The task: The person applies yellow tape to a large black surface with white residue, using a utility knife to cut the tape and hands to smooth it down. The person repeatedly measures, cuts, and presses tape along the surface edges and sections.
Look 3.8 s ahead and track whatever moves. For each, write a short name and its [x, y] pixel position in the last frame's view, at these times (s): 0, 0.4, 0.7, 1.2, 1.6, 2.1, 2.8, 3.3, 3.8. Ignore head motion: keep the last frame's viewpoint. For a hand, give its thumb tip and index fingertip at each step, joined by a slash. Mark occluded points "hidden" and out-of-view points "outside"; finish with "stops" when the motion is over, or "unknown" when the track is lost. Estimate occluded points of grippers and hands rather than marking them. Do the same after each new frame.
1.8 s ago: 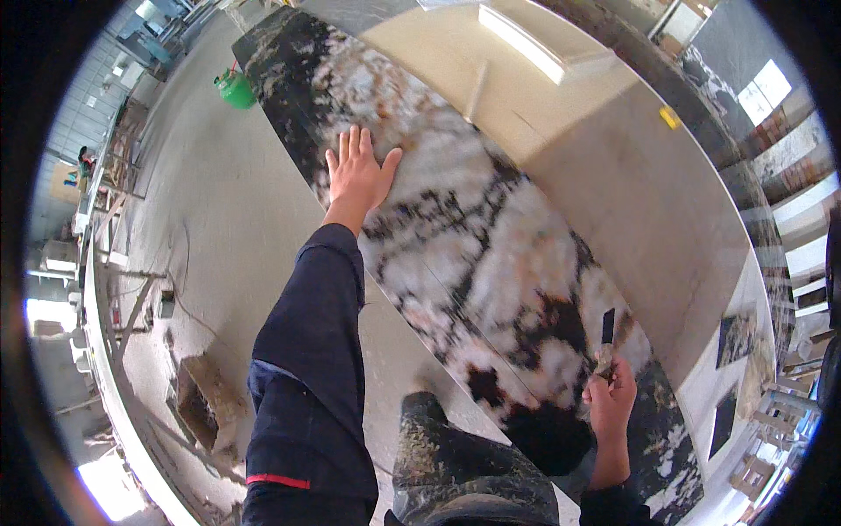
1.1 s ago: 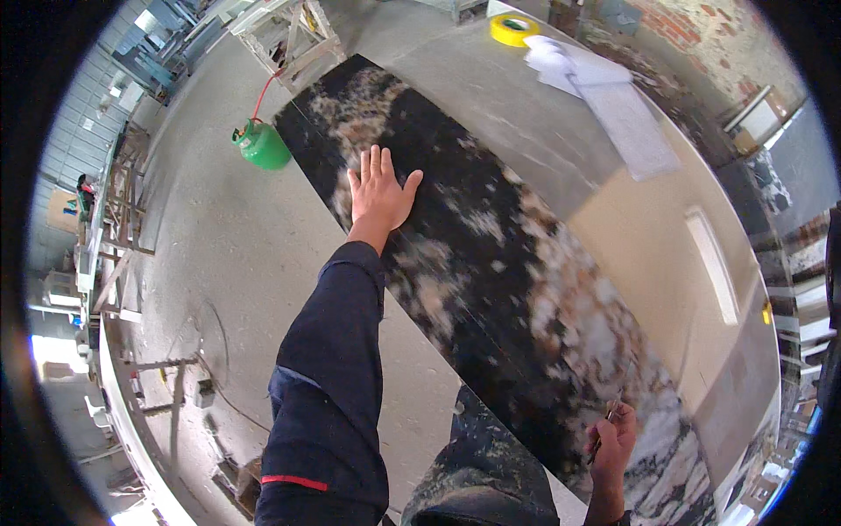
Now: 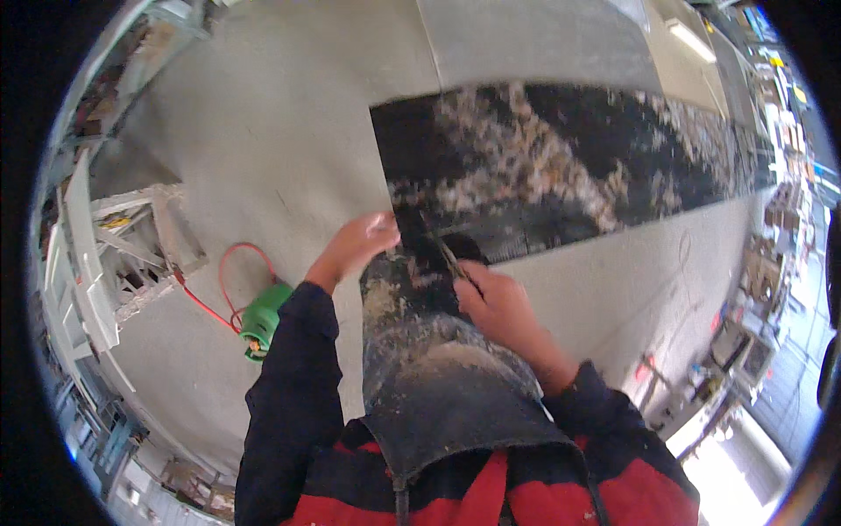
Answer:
utility knife: [449, 259] [418, 260] [422, 285] [621, 311] [734, 318] [755, 297] [765, 287] [780, 202] [778, 152]
scrap of clear tape: hidden [392, 227] [392, 234] [570, 262] [724, 315] [755, 284] hidden hidden hidden
left hand: [393, 225]/[395, 216] [386, 232]/[385, 243] [384, 231]/[382, 241] [565, 264]/[558, 264] [722, 310]/[722, 307] [755, 284]/[757, 280] [743, 155]/[740, 142] [768, 172]/[767, 160] [772, 167]/[768, 161]
right hand: [462, 278]/[456, 265] [416, 271]/[424, 268] [424, 309]/[434, 310] [598, 331]/[597, 312] [730, 323]/[730, 304] [755, 286]/[755, 286] [764, 284]/[763, 287] [779, 201]/[777, 201] [779, 157]/[776, 154]

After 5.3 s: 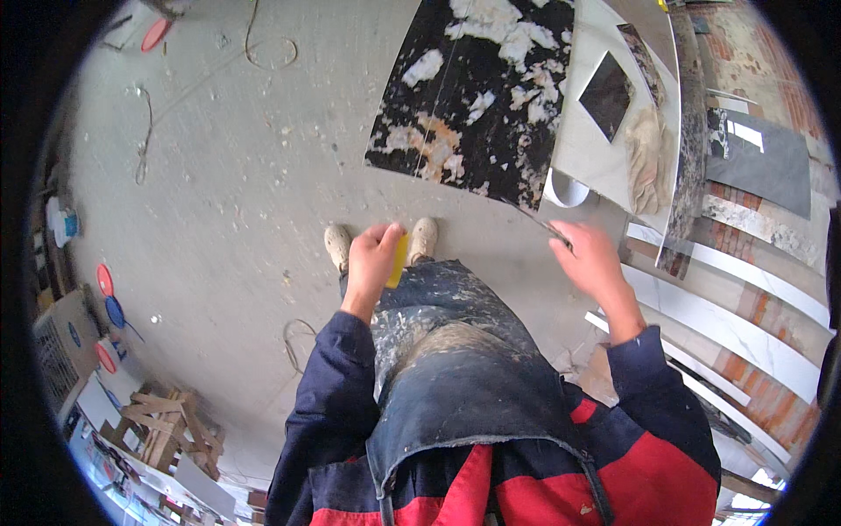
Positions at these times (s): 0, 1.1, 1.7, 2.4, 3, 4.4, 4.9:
utility knife: [552, 230] [386, 97] [339, 158] [277, 134] [343, 229] [313, 144] [318, 154]
yellow tape roll: [394, 260] [362, 51] [362, 117] [265, 109] [394, 165] [350, 121] [359, 118]
left hand: [395, 226]/[400, 235] [326, 67]/[371, 48] [446, 110]/[447, 113] [433, 169]/[437, 175] [572, 247]/[572, 242] [489, 213]/[525, 232] [362, 109]/[397, 99]
right hand: [550, 240]/[549, 223] [307, 86]/[339, 116] [315, 106]/[314, 143] [261, 97]/[244, 114] [364, 148]/[341, 173] [329, 113]/[321, 130] [324, 117]/[313, 136]

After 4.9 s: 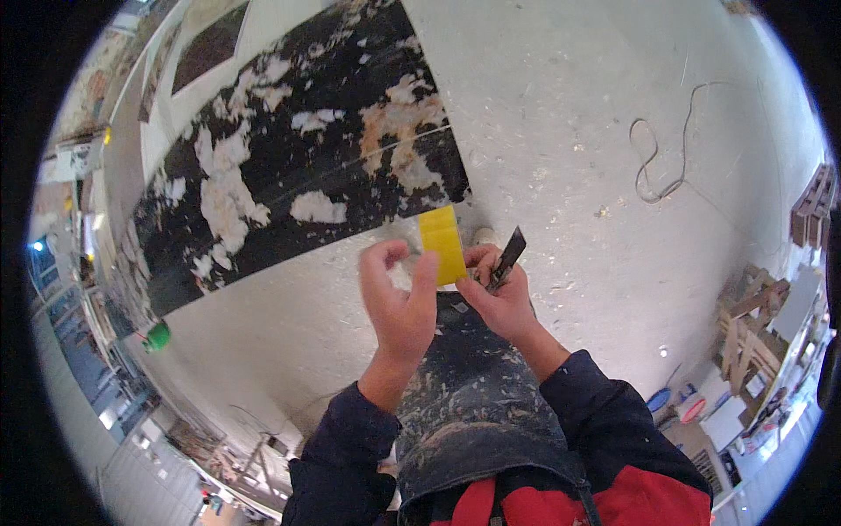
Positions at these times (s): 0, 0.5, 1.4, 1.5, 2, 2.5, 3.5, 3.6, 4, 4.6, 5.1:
utility knife: [503, 264] [515, 222] [562, 281] [468, 308] [266, 341] [248, 334] [233, 360] [232, 366] [219, 373] [249, 351] [261, 336]
yellow tape roll: [443, 245] [460, 246] [451, 297] [408, 311] [247, 339] [234, 320] [218, 334] [213, 341] [207, 342] [233, 326] [241, 314]
left hand: [433, 255]/[397, 222] [450, 221]/[453, 209] [434, 289]/[443, 277] [392, 316]/[393, 299] [178, 283]/[178, 275] [173, 222]/[156, 204] [180, 182]/[169, 160] [181, 181]/[169, 160] [180, 183]/[170, 161] [222, 278]/[205, 242] [230, 316]/[233, 302]
right hand: [461, 282]/[487, 281] [530, 246]/[536, 231] [524, 314]/[532, 294] [426, 350]/[427, 320] [252, 362]/[265, 352] [233, 340]/[244, 338] [219, 349]/[227, 353] [214, 353]/[222, 359] [206, 360]/[211, 364] [234, 344]/[244, 349] [250, 340]/[255, 343]

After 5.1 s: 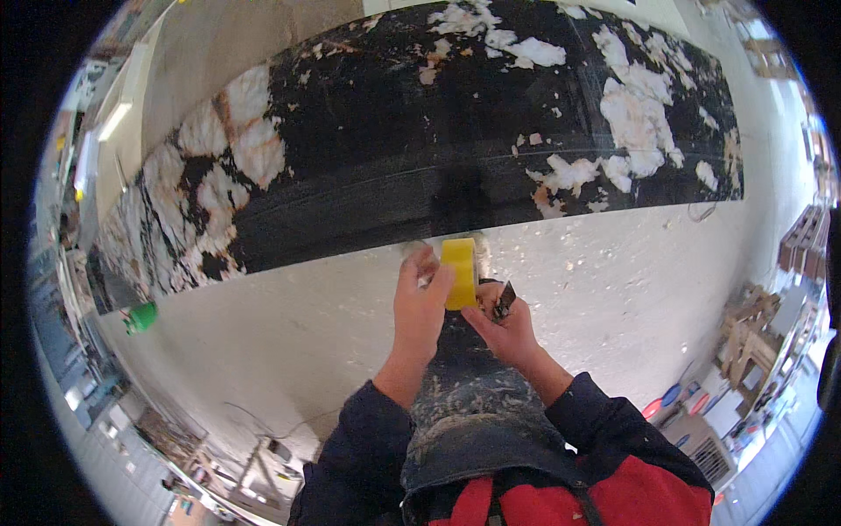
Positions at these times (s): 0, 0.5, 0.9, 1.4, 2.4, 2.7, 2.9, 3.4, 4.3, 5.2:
utility knife: [503, 302] [489, 254] [551, 222] [366, 308] [203, 331] [205, 331] [203, 334] [181, 362] [179, 372] [171, 376]
yellow tape roll: [459, 274] [470, 288] [481, 293] [320, 333] [193, 317] [195, 314] [194, 314] [166, 336] [179, 345] [163, 355]
left hand: [445, 275]/[430, 257] [460, 257]/[467, 252] [469, 259]/[477, 259] [307, 334]/[303, 318] [150, 226]/[130, 205] [169, 240]/[155, 206] [157, 194]/[146, 164] [159, 191]/[152, 165] [158, 206]/[152, 184] [156, 201]/[152, 177]
right hand: [466, 312]/[487, 315] [522, 271]/[529, 253] [578, 237]/[584, 227] [333, 357]/[357, 345] [189, 337]/[200, 337] [192, 333]/[201, 328] [190, 333]/[199, 330] [166, 347]/[174, 355] [175, 353]/[178, 361] [162, 361]/[167, 371]

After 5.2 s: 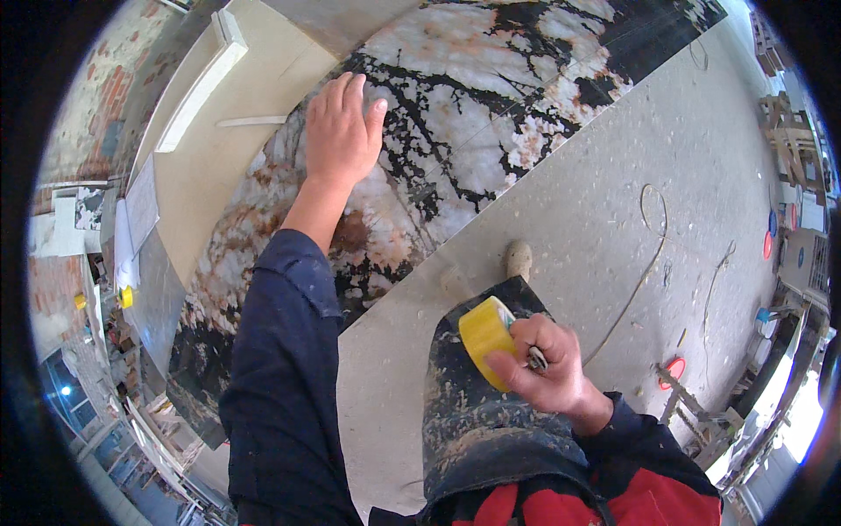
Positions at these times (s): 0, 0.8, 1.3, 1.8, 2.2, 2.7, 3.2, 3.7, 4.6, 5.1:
utility knife: [536, 359] [508, 314] [518, 298] [473, 255] [533, 172] [390, 376] [297, 440] [301, 432] [311, 410] [280, 423]
yellow tape roll: [490, 342] [484, 317] [487, 304] [494, 299] [514, 304] [360, 407] [283, 439] [284, 422] [293, 407] [283, 405]
left hand: [379, 102]/[359, 75] [488, 228]/[467, 175] [453, 291]/[438, 280] [464, 271]/[477, 268] [488, 267]/[497, 266] [328, 396]/[333, 381] [240, 411]/[246, 406] [225, 368]/[205, 357] [267, 397]/[238, 371] [279, 406]/[273, 394]
right hand: [489, 360]/[519, 360] [482, 327]/[495, 322] [495, 318]/[518, 314] [514, 248]/[503, 238] [567, 170]/[561, 166] [388, 410]/[398, 397] [292, 458]/[298, 451] [290, 442]/[295, 435] [299, 422]/[304, 417] [285, 432]/[282, 423]

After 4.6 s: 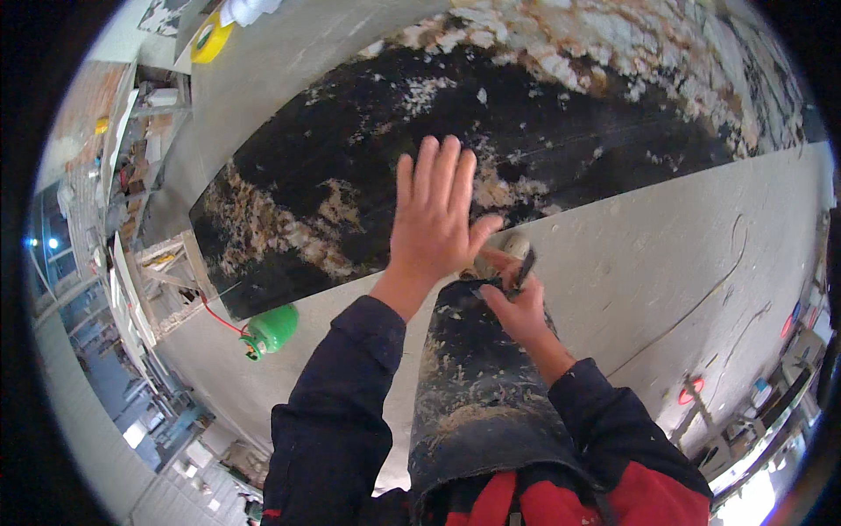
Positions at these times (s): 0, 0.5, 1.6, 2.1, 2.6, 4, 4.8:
utility knife: [523, 272] [536, 266] [475, 320] [307, 352] [297, 348] [297, 334] [337, 321]
yellow tape roll: [484, 263] [465, 257] [414, 335] [286, 345] [281, 335] [288, 329] [300, 347]
left hand: [494, 223]/[468, 162] [463, 256]/[444, 238] [402, 325]/[410, 309] [226, 293]/[230, 289] [220, 238]/[200, 225] [279, 320]/[286, 307] [285, 328]/[296, 325]
right hand: [484, 289]/[500, 282] [541, 284]/[542, 266] [451, 358]/[455, 329] [290, 367]/[301, 364] [281, 354]/[290, 351] [291, 346]/[302, 345] [340, 337]/[347, 329]

